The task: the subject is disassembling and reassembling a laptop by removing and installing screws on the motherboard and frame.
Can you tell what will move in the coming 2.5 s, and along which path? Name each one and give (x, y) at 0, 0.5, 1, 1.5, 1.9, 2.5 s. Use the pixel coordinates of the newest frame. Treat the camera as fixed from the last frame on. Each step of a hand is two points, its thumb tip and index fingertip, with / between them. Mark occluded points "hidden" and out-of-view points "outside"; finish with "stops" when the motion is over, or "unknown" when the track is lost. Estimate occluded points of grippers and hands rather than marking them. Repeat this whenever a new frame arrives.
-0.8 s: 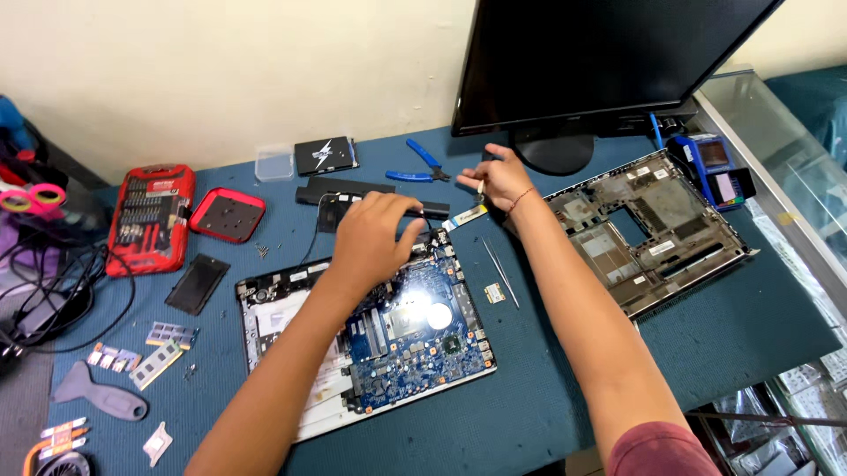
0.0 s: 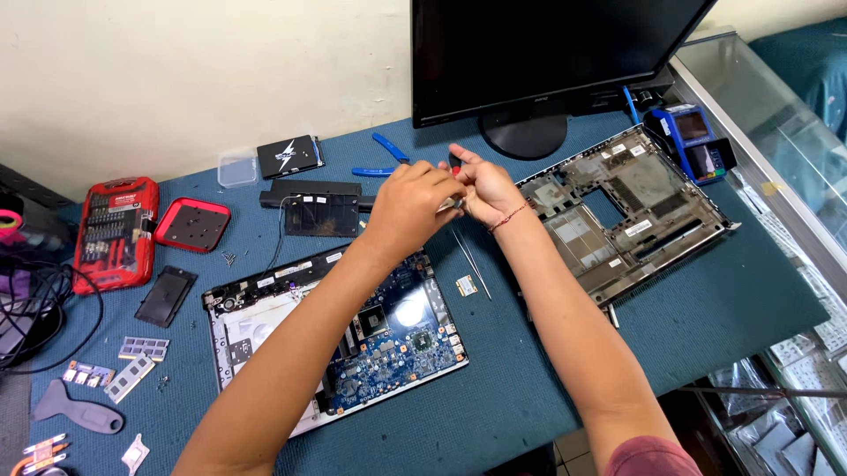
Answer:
red-handled screwdriver: (455, 172) (495, 213) (512, 214) (462, 168) (454, 149) (443, 156)
left hand: (456, 211)/(458, 193) (471, 258)/(464, 256) (483, 239)/(478, 237) (452, 183)/(459, 170) (437, 175)/(440, 160) (215, 310)/(198, 278)
right hand: (456, 182)/(456, 148) (491, 214)/(486, 174) (513, 205)/(498, 175) (461, 145)/(462, 140) (446, 144)/(457, 132) (423, 281)/(429, 277)

